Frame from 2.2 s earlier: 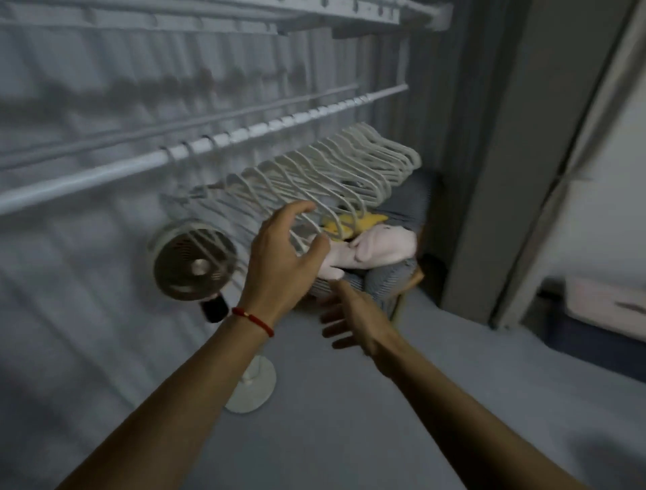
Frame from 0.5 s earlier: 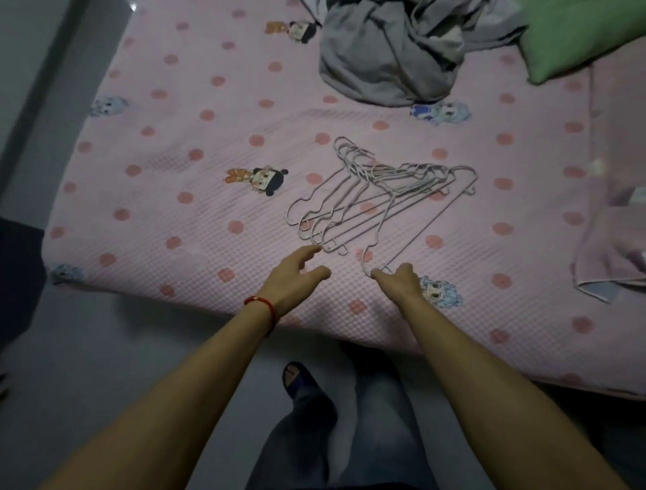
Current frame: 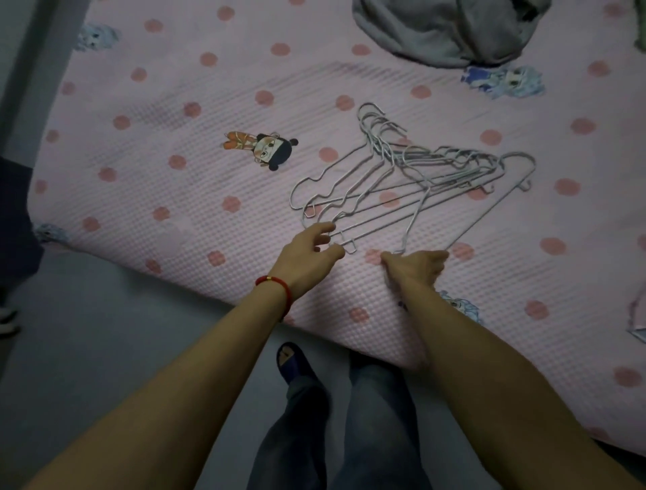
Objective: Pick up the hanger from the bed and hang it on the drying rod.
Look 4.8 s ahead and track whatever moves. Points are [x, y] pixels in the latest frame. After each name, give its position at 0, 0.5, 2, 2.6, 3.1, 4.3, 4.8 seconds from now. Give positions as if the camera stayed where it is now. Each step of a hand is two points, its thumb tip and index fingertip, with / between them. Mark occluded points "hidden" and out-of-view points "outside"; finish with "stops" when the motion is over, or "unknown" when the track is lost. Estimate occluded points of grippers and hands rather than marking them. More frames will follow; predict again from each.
grey wire hanger: [454, 200] [319, 167] outside hidden hidden hidden hidden
left hand: [341, 247]/[335, 224] [291, 232]/[289, 227] unknown
right hand: [380, 252]/[449, 258] [309, 268]/[325, 227] unknown

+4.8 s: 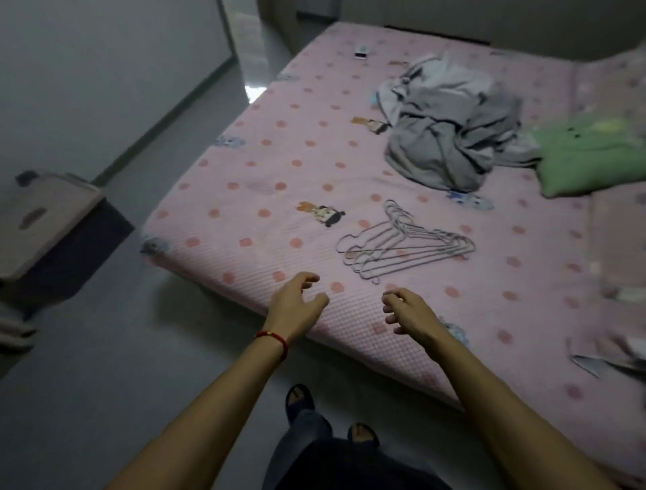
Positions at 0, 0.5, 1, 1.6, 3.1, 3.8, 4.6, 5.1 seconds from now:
grey wire hanger: [412, 251] [412, 251] [414, 245] [433, 241] hidden hidden hidden hidden
left hand: [325, 295]/[320, 279] [374, 256]/[369, 239] [362, 241]/[356, 230] [373, 244]/[364, 237] unknown
right hand: [385, 296]/[381, 300] [391, 279]/[409, 285] [360, 259]/[405, 263] [386, 272]/[431, 258] unknown

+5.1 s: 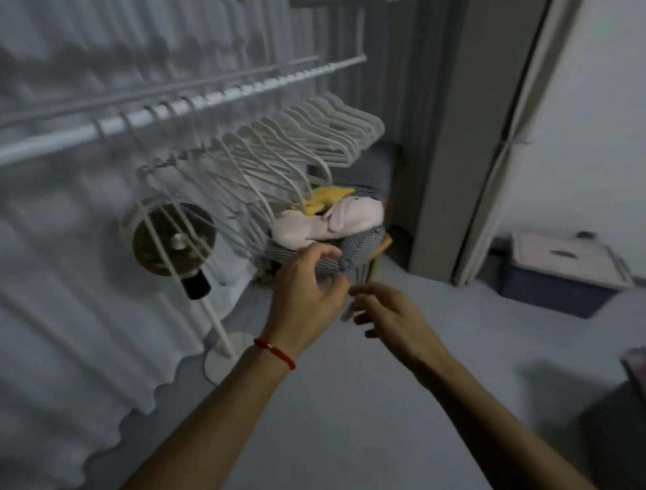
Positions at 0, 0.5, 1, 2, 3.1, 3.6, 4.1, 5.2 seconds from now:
grey wire hanger: outside outside outside outside [556, 356] [373, 385] [259, 289] [90, 232]
left hand: [339, 274]/[343, 255] outside outside outside [587, 359]/[506, 355] [366, 362]/[326, 384] [150, 269]/[132, 292] [103, 179]/[81, 144]
right hand: [361, 296]/[348, 293] outside outside outside outside/[613, 395] [421, 384]/[399, 395] [266, 292]/[230, 315] [143, 233]/[144, 244]

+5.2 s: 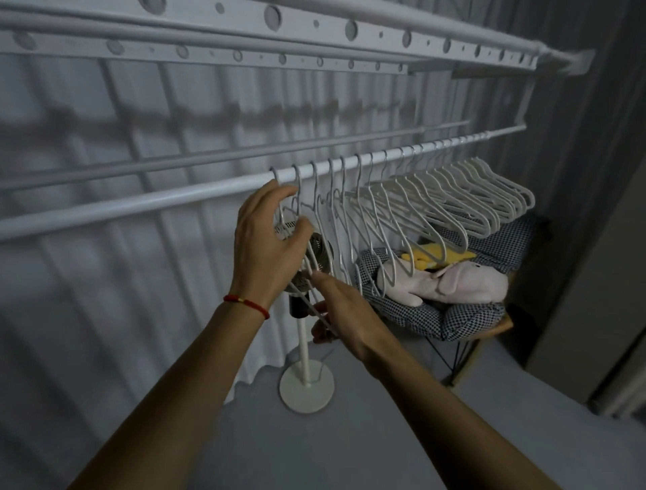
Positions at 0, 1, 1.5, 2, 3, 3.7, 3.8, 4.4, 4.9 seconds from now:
grey wire hanger: [298, 263] hidden hidden hidden hidden hidden hidden [291, 250] [291, 250]
grey wire hanger: hidden hidden hidden hidden hidden outside outside [303, 475] [284, 261]
left hand: [303, 218]/[297, 189] outside unknown
right hand: [317, 266]/[307, 272] outside unknown

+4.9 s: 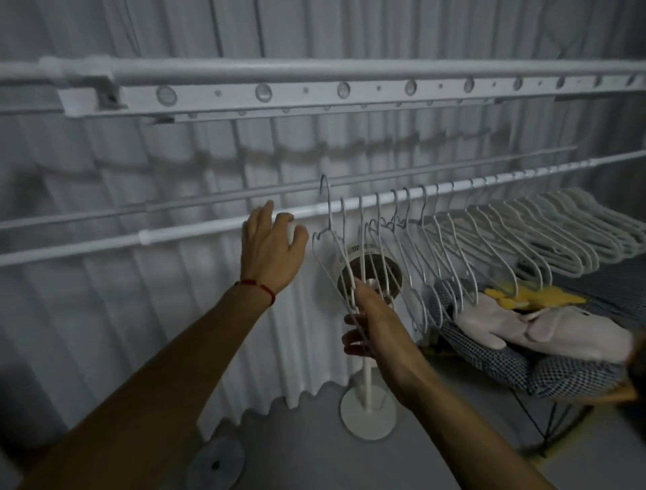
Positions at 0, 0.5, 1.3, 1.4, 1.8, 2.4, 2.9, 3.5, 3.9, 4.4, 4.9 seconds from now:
left hand: [299, 226]/[291, 218] [306, 224]/[304, 215] [394, 331]/[406, 315] [460, 391]/[471, 373] unknown
right hand: [362, 284]/[351, 286] [335, 286]/[333, 296] [398, 400]/[386, 384] [475, 458]/[455, 433] unknown

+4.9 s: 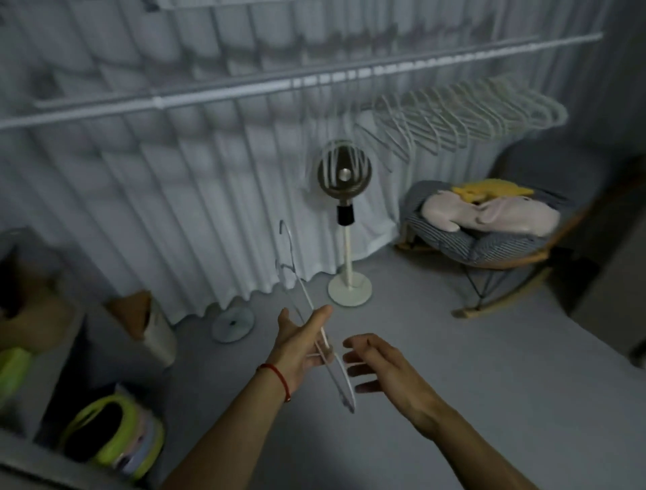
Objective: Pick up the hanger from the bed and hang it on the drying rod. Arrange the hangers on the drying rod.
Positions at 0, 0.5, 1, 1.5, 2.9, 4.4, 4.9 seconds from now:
grey wire hanger: hidden hidden hidden [353, 145] [353, 145] [423, 132] [451, 125]
grey wire hanger: hidden hidden hidden [339, 148] [339, 148] [422, 133] [449, 126]
grey wire hanger: hidden hidden hidden [328, 155] [328, 155] [416, 140] [440, 134]
grey wire hanger: [303, 136] [303, 136] [303, 136] [303, 136] [328, 143] [428, 124] [461, 116]
grey wire hanger: [315, 328] [265, 197] [284, 118] [274, 126] [328, 132] [440, 108] [477, 102]
grey wire hanger: hidden hidden hidden [368, 144] [368, 144] [425, 131] [451, 125]
grey wire hanger: hidden hidden hidden [380, 139] [380, 139] [429, 128] [456, 121]
bunch of white plastic hangers: [464, 116] [464, 116] [464, 116] [464, 116] [464, 116] [496, 108] [506, 112]
left hand: [331, 311]/[289, 306] [283, 187]/[251, 202] [261, 145]/[249, 148] [271, 129]/[267, 127] [325, 85]/[320, 100] [445, 98]/[427, 90] [473, 86]/[465, 83]
right hand: [357, 341]/[344, 349] [287, 213]/[271, 210] [293, 117]/[290, 126] [281, 142]/[289, 141] [388, 122]/[380, 119] [501, 86]/[507, 81] [528, 79]/[535, 73]

